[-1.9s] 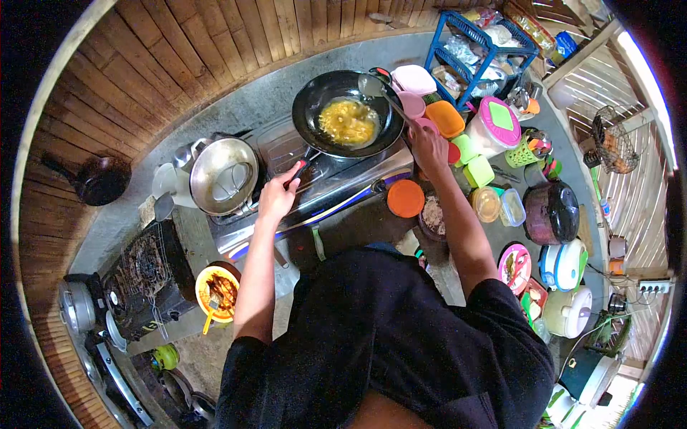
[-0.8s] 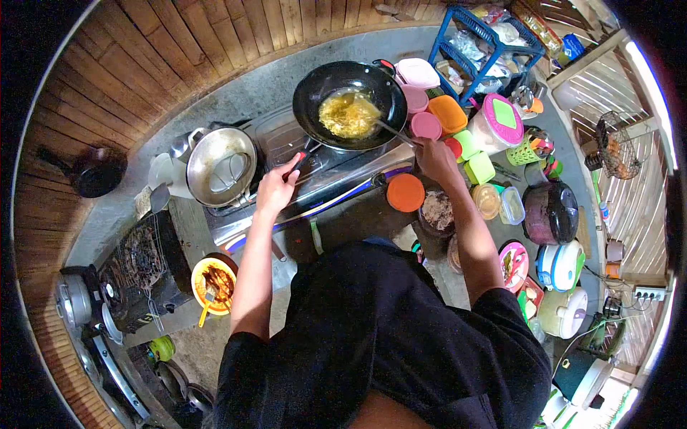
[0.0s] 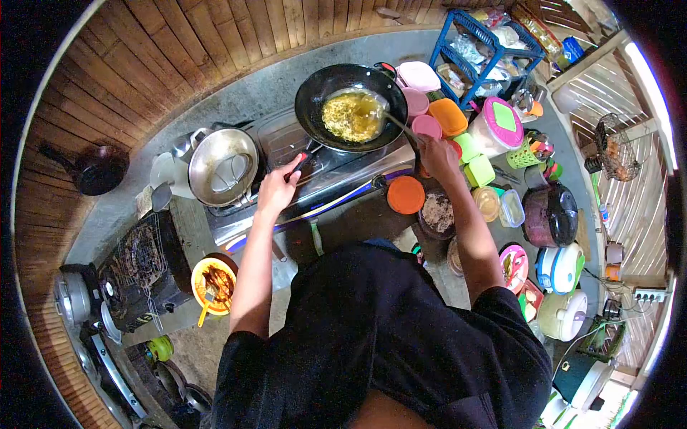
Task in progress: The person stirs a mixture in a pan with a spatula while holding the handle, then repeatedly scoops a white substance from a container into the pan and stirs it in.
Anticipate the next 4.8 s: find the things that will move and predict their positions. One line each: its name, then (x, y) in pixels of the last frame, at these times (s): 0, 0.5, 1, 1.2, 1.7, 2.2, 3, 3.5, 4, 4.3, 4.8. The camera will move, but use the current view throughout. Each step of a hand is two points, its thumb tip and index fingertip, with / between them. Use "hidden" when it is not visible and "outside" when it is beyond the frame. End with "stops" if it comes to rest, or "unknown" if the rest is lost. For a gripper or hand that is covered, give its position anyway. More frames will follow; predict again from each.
metal spatula: (393, 119) (382, 108) (376, 122) (361, 117) (401, 115) (382, 114) (361, 120) (390, 140) (356, 110) (391, 95) (346, 116)
right hand: (420, 142)/(417, 133) (414, 136)/(412, 128) (401, 136)/(399, 131) (397, 136)/(393, 129) (426, 135)/(427, 132) (415, 136)/(413, 131) (405, 139)/(400, 133) (439, 161)/(433, 151) (382, 133)/(383, 131) (415, 116)/(416, 113) (374, 137)/(367, 126)

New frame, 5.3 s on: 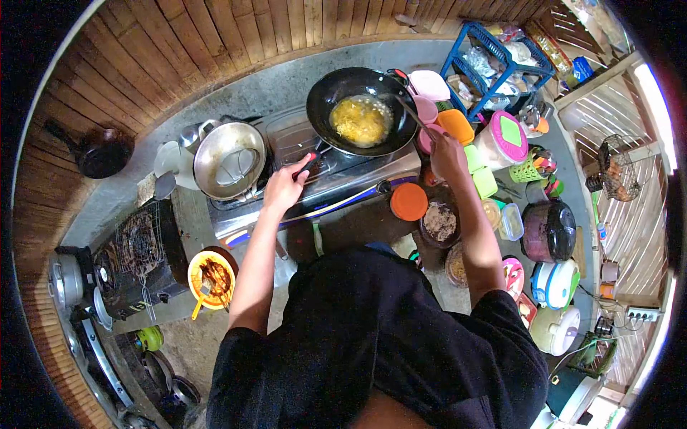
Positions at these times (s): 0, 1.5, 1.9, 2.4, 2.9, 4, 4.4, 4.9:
metal spatula: (407, 108) (412, 115) (392, 94) (368, 88) (374, 127) (412, 109) (386, 129) (400, 132)
right hand: (433, 138)/(425, 124) (421, 106)/(425, 106) (408, 91)/(411, 91) (403, 85)/(407, 87) (423, 138)/(412, 128) (437, 129)/(436, 127) (419, 146)/(415, 145) (436, 149)/(433, 146)

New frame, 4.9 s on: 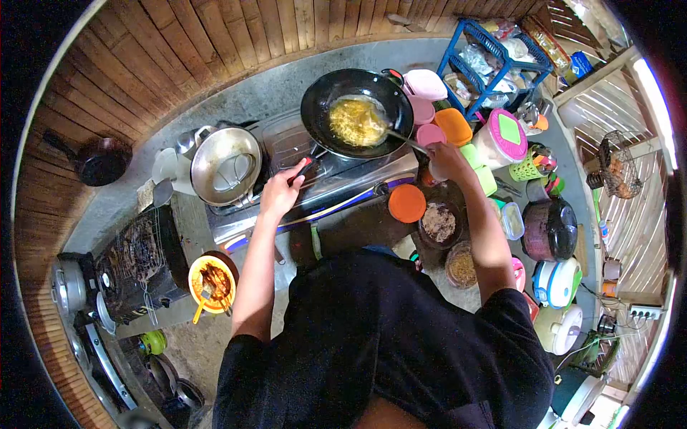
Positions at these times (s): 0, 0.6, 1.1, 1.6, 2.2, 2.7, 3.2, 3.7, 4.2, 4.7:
metal spatula: (395, 134) (401, 114) (376, 124) (388, 136) (405, 119) (371, 137) (388, 122) (388, 117) (379, 150) (401, 113)
right hand: (432, 150)/(429, 147) (421, 136)/(422, 132) (403, 148)/(400, 143) (411, 156)/(410, 153) (425, 149)/(425, 144) (401, 156)/(398, 149) (410, 143)/(410, 138) (412, 146)/(410, 137) (404, 161)/(399, 154) (417, 139)/(420, 139)

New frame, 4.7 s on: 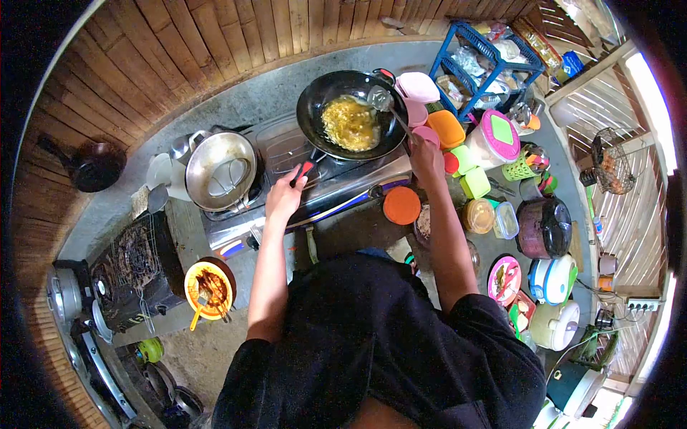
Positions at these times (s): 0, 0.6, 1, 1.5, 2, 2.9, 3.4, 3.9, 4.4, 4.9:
metal spatula: (395, 116) (373, 121) (393, 138) (386, 118) (370, 141) (362, 128) (396, 134) (382, 118) (375, 141) (386, 131)
right hand: (411, 142)/(414, 141) (405, 144)/(402, 134) (427, 152)/(424, 147) (414, 139)/(411, 133) (402, 152)/(397, 149) (396, 144)/(392, 137) (427, 148)/(424, 143) (412, 140)/(406, 131) (409, 153)/(401, 146) (441, 151)/(434, 140)

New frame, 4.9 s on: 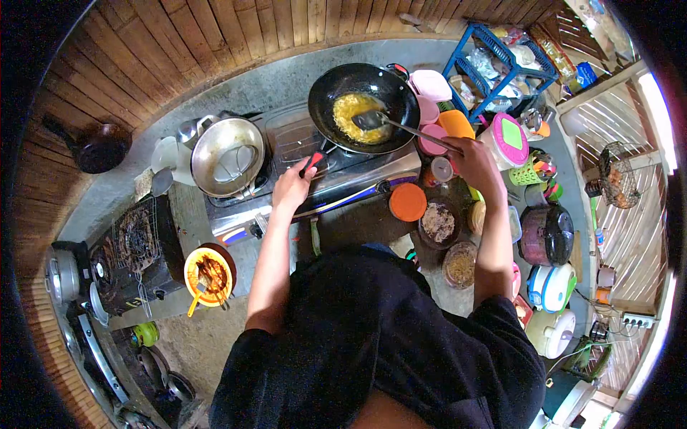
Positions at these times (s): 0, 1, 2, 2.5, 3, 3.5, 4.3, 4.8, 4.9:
metal spatula: (399, 127) (408, 101) (426, 107) (375, 97) (388, 105) (385, 119) (393, 141) (408, 106) (407, 112)
right hand: (453, 151)/(446, 139) (435, 120)/(431, 115) (448, 119)/(452, 120) (414, 104)/(413, 104) (436, 119)/(429, 114) (415, 128)/(416, 128) (422, 147)/(420, 142) (437, 131)/(435, 124) (435, 134)/(434, 130)

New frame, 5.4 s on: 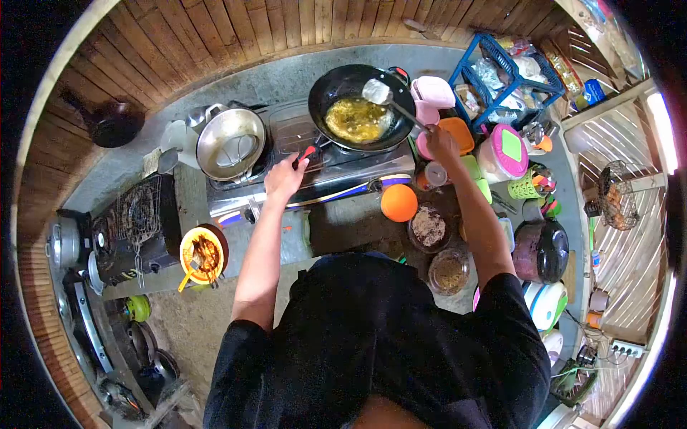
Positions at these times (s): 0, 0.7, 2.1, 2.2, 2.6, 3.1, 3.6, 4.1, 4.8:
metal spatula: (398, 108) (395, 108) (385, 141) (377, 129) (401, 106) (381, 112) (401, 129) (388, 109) (378, 110)
right hand: (426, 131)/(428, 128) (428, 134)/(424, 127) (415, 150)/(415, 152) (413, 147)/(411, 148) (430, 127)/(429, 124) (418, 137)/(415, 133) (425, 143)/(426, 138) (419, 136)/(418, 129) (412, 133)/(410, 131)

